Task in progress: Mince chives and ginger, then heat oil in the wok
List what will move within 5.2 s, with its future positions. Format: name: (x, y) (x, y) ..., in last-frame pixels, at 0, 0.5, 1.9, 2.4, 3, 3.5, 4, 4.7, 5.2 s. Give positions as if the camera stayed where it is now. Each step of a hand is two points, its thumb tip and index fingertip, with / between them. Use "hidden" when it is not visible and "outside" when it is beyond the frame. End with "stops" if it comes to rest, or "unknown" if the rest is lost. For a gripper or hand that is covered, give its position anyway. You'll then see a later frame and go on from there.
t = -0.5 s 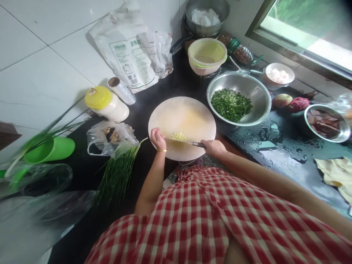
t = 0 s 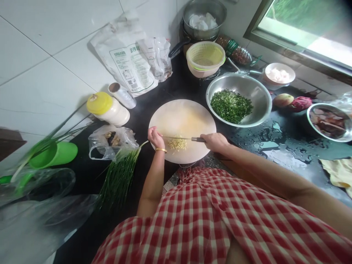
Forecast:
steel cleaver with black handle: (184, 139) (186, 143) (185, 156) (190, 133) (193, 136) (198, 135) (183, 145) (180, 148) (182, 151)
left hand: (155, 131)/(158, 129) (169, 145)/(174, 138) (185, 146)/(187, 138) (186, 153)/(179, 141) (191, 152)/(184, 139) (180, 147)/(175, 136) (164, 149)/(166, 146) (148, 142)/(152, 137) (161, 127)/(165, 127)
right hand: (205, 142)/(202, 140) (215, 141)/(213, 141) (209, 141)/(209, 143) (202, 161)/(205, 159) (205, 165)/(208, 161) (217, 160)/(217, 159) (210, 151)/(207, 150) (204, 157)/(203, 154) (198, 169)/(197, 165)

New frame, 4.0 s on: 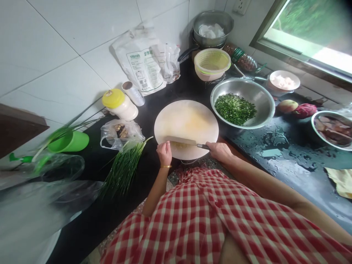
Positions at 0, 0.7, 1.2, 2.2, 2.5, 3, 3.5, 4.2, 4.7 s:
left hand: (168, 144)/(170, 142) (154, 135)/(158, 131) (167, 124)/(170, 124) (160, 139)/(162, 137) (159, 138)/(161, 135) (160, 137)/(162, 135) (159, 138)/(162, 136) (158, 136)/(161, 134) (158, 134)/(160, 133)
right hand: (212, 150)/(209, 148) (206, 153)/(204, 151) (199, 165)/(198, 161) (209, 148)/(206, 146) (208, 142)/(205, 141) (209, 143)/(205, 142) (207, 146)/(204, 145) (207, 139)/(203, 138) (206, 140)/(202, 139)

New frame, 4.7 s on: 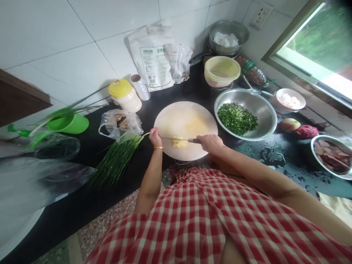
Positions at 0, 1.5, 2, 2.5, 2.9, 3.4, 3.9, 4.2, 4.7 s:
steel cleaver with black handle: (180, 139) (178, 135) (181, 139) (184, 143) (180, 143) (181, 148) (184, 142) (185, 141) (181, 146)

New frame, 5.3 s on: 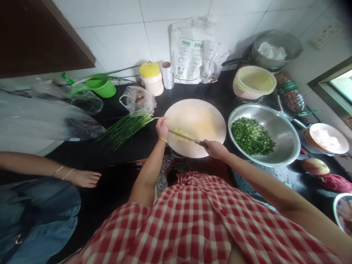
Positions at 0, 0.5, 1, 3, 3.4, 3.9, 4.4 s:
steel cleaver with black handle: (187, 138) (185, 130) (187, 132) (201, 138) (199, 137) (183, 128) (182, 127)
left hand: (164, 120)/(167, 119) (164, 117)/(167, 116) (168, 112)/(171, 112) (171, 129)/(174, 127) (171, 132)/(173, 130) (157, 119)/(162, 116) (161, 134)/(163, 129)
right hand: (205, 146)/(204, 145) (206, 140)/(203, 138) (204, 143)/(203, 142) (211, 158)/(212, 157) (207, 158)/(208, 158) (204, 139)/(203, 137) (203, 124)/(202, 125)

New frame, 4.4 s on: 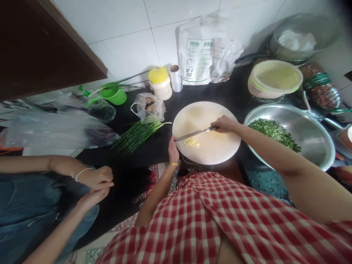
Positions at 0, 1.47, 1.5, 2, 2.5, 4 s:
steel cleaver with black handle: (194, 133) (207, 136) (207, 137) (197, 146) stops
left hand: (172, 142)/(173, 136) (185, 126)/(187, 123) (186, 124)/(188, 121) (178, 126)/(180, 124) (175, 127)/(178, 128) (173, 129)/(176, 128)
right hand: (215, 129)/(214, 129) (224, 149)/(225, 147) (224, 151)/(225, 149) (212, 163)/(212, 159) (211, 163)/(211, 159) (215, 159)/(214, 156)

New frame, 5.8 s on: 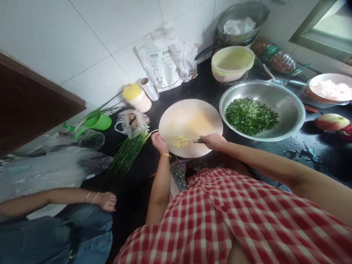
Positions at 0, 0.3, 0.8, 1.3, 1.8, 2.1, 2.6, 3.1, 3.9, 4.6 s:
steel cleaver with black handle: (184, 141) (183, 140) (179, 134) (182, 138) (179, 142) (179, 143) (182, 143) (179, 144) (179, 142) (182, 140)
right hand: (203, 141)/(200, 140) (203, 139)/(200, 138) (201, 133)/(197, 133) (201, 137)/(198, 137) (201, 145)/(198, 143) (201, 150)/(199, 148) (201, 147)/(201, 145) (197, 153)/(196, 150) (201, 149)/(199, 147) (203, 146)/(201, 144)

